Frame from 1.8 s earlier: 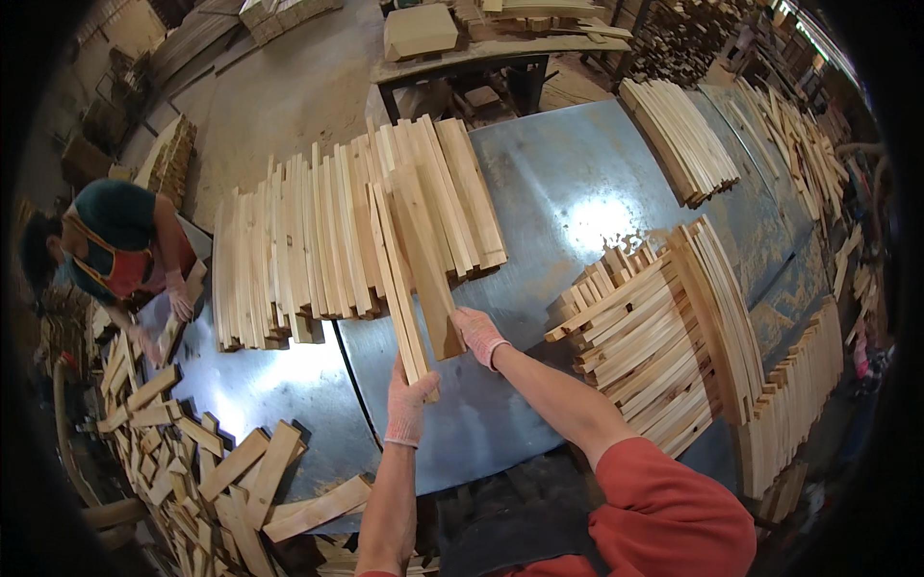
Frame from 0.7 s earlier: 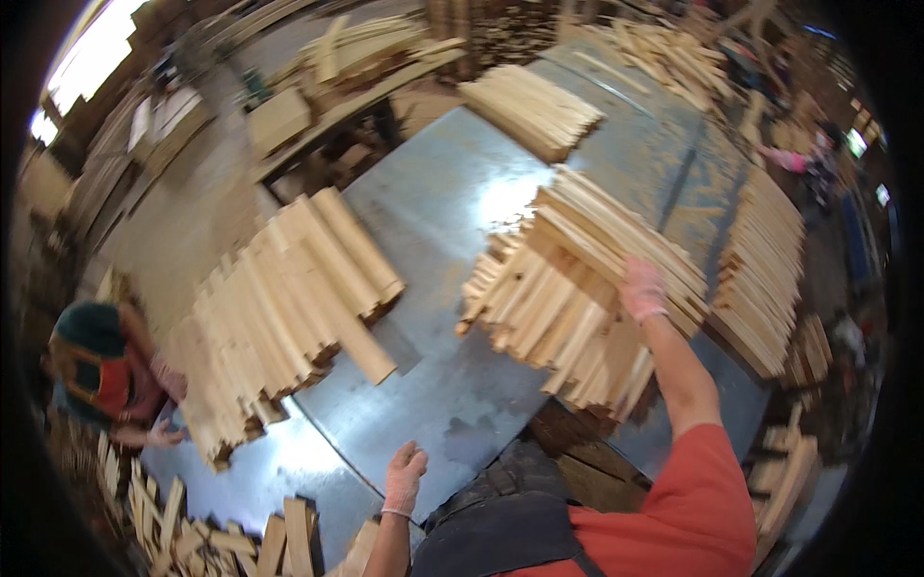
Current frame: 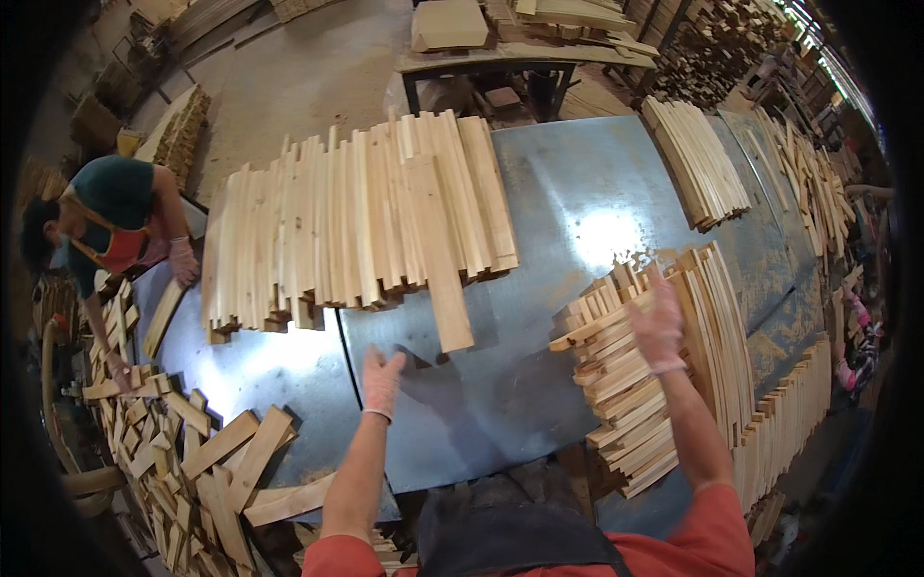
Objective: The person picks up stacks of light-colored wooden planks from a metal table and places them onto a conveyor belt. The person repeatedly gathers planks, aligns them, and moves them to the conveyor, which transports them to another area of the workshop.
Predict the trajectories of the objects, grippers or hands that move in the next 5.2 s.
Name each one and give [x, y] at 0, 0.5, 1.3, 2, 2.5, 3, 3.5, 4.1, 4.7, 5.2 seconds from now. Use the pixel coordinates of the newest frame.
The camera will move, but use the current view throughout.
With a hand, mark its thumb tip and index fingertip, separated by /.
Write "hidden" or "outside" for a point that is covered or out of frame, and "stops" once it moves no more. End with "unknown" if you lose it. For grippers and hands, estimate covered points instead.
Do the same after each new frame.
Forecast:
wide wooden plank: [436, 252] [436, 252] [449, 244] [464, 401] [476, 453] [474, 453] [479, 486] [445, 566] outside outside
bundle of light wooden planks: [422, 209] [409, 203] [417, 192] [437, 347] [456, 426] [455, 423] [449, 463] outside outside hidden
left hand: [403, 357]/[377, 346] [382, 306]/[354, 310] [403, 303]/[349, 270] [412, 450]/[361, 414] [425, 511]/[385, 484] [388, 440]/[371, 422] [398, 475]/[400, 456] outside/[377, 574] outside outside
right hand: [632, 306]/[651, 273] [498, 251]/[514, 249] [484, 217]/[508, 214] [508, 372]/[538, 362] [535, 443]/[555, 427] [532, 407]/[546, 379] [531, 436]/[531, 416] [458, 515]/[436, 489] outside outside

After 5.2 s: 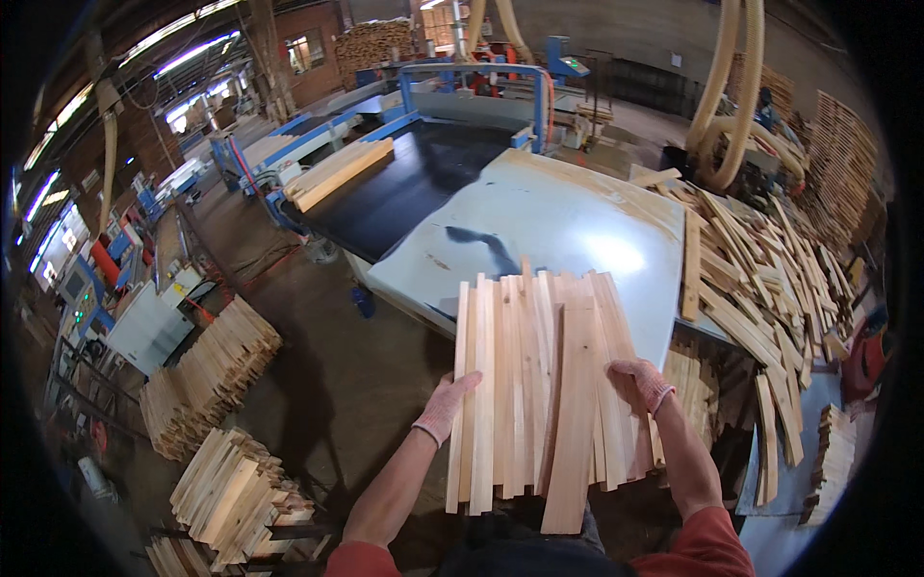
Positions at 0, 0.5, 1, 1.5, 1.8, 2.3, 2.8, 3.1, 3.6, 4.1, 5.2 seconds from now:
wide wooden plank: [575, 415] [543, 324] [466, 249] [381, 212] [363, 199] [367, 189] [402, 188] [398, 204] hidden hidden hidden
bundle of light wooden planks: [546, 389] [494, 282] [440, 214] [370, 183] [357, 173] [362, 171] [362, 171] [362, 171] hidden hidden hidden
left hand: [479, 375]/[476, 374] [470, 278]/[452, 268] [428, 212]/[413, 201] [370, 190]/[361, 179] [357, 186]/[353, 175] [368, 182]/[373, 177] [386, 179]/[393, 171] [356, 196]/[370, 194] [390, 290]/[412, 295] [458, 439]/[471, 444] [663, 553]/[661, 550]
right hand: [616, 365]/[613, 371] [577, 297]/[585, 303] [508, 228]/[508, 231] [413, 197]/[420, 198] [392, 184]/[403, 192] [391, 194]/[407, 202] [373, 208]/[399, 204] [381, 230]/[387, 226] [382, 317]/[379, 316] [444, 497]/[444, 487] outside

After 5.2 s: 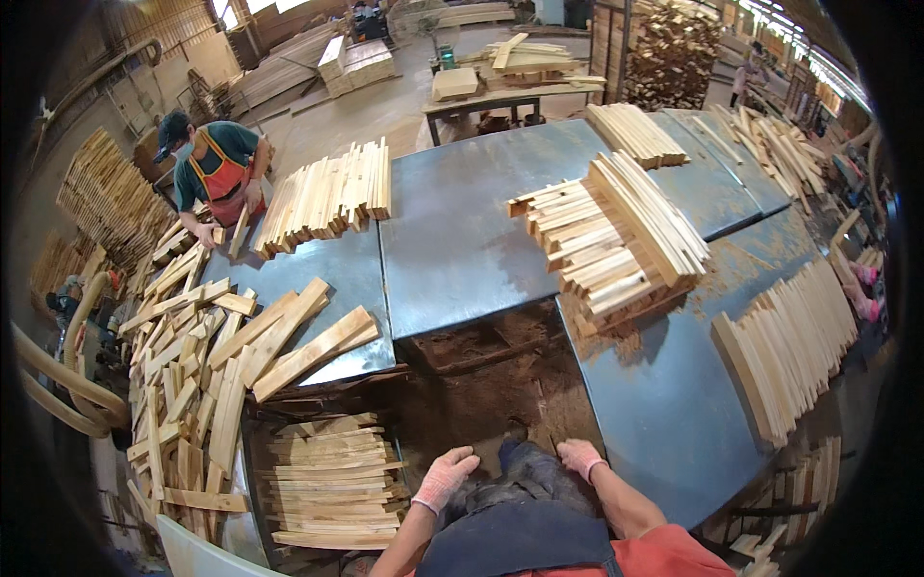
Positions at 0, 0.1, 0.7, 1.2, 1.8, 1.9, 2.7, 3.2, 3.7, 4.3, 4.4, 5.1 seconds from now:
bundle of knotty wooden planks: [344, 190] [344, 190] [344, 190] [357, 195] [374, 192] [373, 192] [429, 253] [457, 305] [460, 304] [450, 325] [430, 334] outside
left hand: [477, 458]/[474, 450] [469, 426]/[464, 418] [379, 289]/[366, 294] [336, 238]/[310, 243] [354, 225]/[336, 236] [351, 214]/[334, 220] [417, 297]/[394, 299] [419, 341]/[397, 337] [423, 318]/[411, 320] [429, 351]/[393, 357] [417, 369]/[377, 376] outside
right hand: [560, 448]/[561, 453] [547, 425]/[549, 428] [466, 302]/[470, 307] [412, 235]/[423, 236] [408, 190]/[419, 193] [402, 187]/[412, 188] [479, 253]/[488, 251] [506, 283]/[518, 282] [501, 269]/[519, 284] [486, 275]/[496, 293] [466, 279]/[477, 296] [293, 534]/[315, 524]

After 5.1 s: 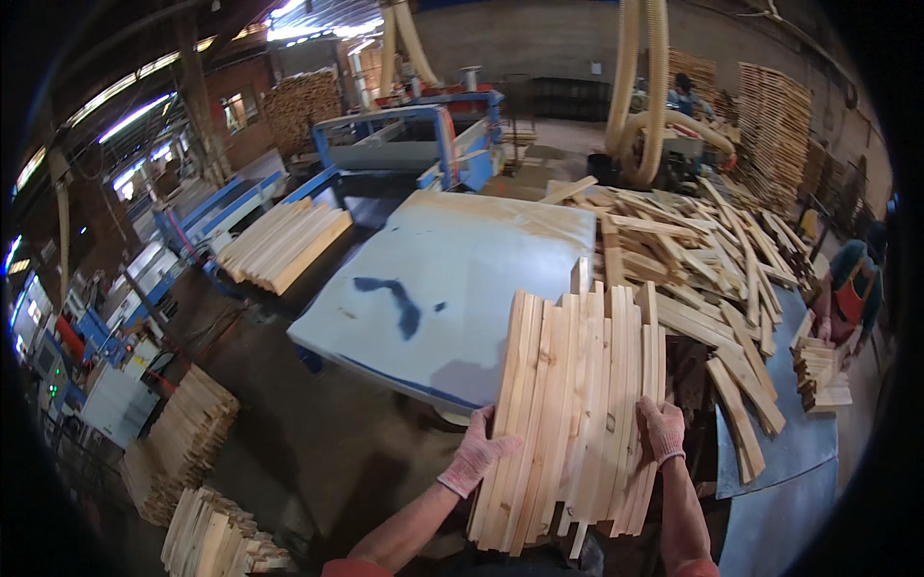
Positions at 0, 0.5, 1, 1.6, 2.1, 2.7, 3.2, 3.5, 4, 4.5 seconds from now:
bundle of knotty wooden planks: [580, 415] [456, 362] [392, 298] [341, 274] [337, 273] [333, 272] [334, 276] [340, 276] [341, 268] [341, 268]
small bunch of wooden planks: hidden hidden hidden hidden [383, 282] [402, 299] [416, 293] stops
left hand: [520, 439]/[504, 411] [411, 361]/[396, 354] [366, 288]/[353, 270] [324, 273]/[328, 258] [325, 274]/[331, 259] [322, 277]/[328, 260] [281, 260]/[281, 243] [233, 248]/[224, 235] [223, 246]/[217, 235] [252, 327]/[257, 334]
right hand: [646, 402]/[647, 422] [508, 353]/[532, 368] [424, 288]/[442, 302] [368, 260]/[394, 264] [347, 252]/[362, 241] [372, 259]/[387, 248] [353, 272]/[364, 271] [363, 264]/[372, 269] [351, 256]/[365, 263] [355, 261]/[364, 266]

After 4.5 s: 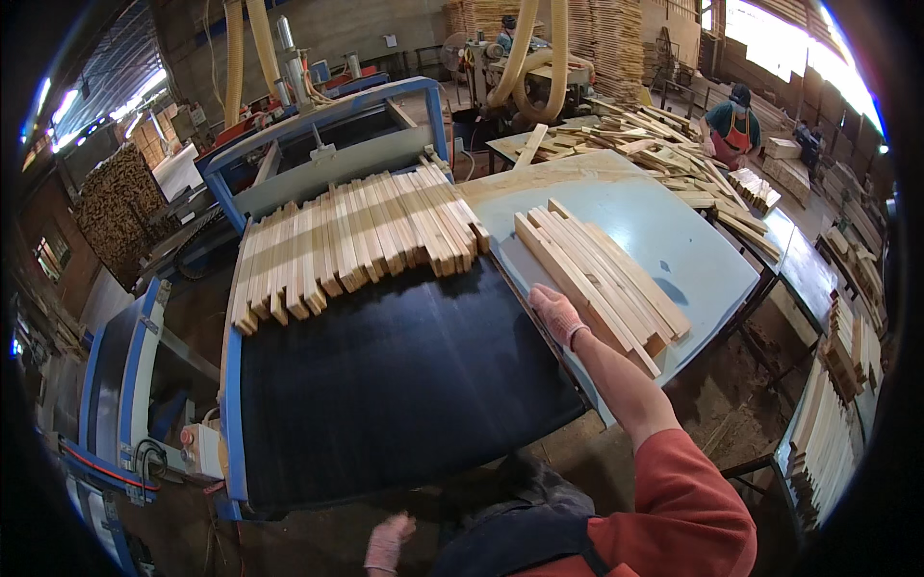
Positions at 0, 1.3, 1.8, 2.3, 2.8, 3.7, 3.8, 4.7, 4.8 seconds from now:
left hand: [398, 521]/[406, 520] [491, 485]/[493, 496] [591, 454]/[586, 465] [672, 421]/[668, 425] [761, 415]/[754, 418] [796, 407]/[793, 412] [796, 397]/[792, 404] [792, 405]/[778, 410] [788, 408]/[774, 414]
right hand: [527, 293]/[526, 295] [632, 529]/[629, 534] [679, 527]/[670, 532] [696, 540]/[691, 541] [775, 506]/[765, 518] [797, 516]/[791, 518] [795, 510]/[787, 515] [811, 474]/[799, 479] [805, 479]/[796, 483]

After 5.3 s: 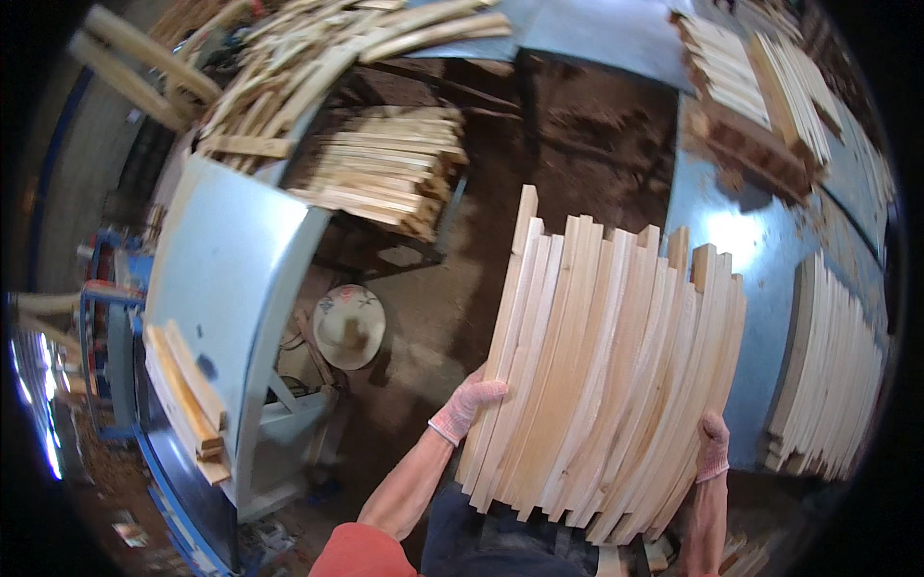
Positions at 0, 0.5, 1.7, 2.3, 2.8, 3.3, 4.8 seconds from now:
small bunch of wooden planks: [188, 401] [188, 401] [158, 387] [159, 393] [179, 399] [160, 463] hidden
broad bundle of pale wooden planks: [603, 375] [313, 344] [230, 254] [232, 254] [210, 300] [153, 413] [126, 471]
left hand: [506, 390]/[520, 360] [245, 396]/[261, 375] [179, 347]/[161, 351] [170, 373]/[157, 363] [169, 419]/[155, 423] [169, 480]/[166, 484] [142, 461]/[136, 451]
right hand: [701, 422]/[702, 434] [528, 319]/[553, 341] [248, 164]/[255, 165] [243, 163]/[250, 170] [206, 216]/[216, 219] [168, 341]/[175, 345] [201, 517]/[208, 515]

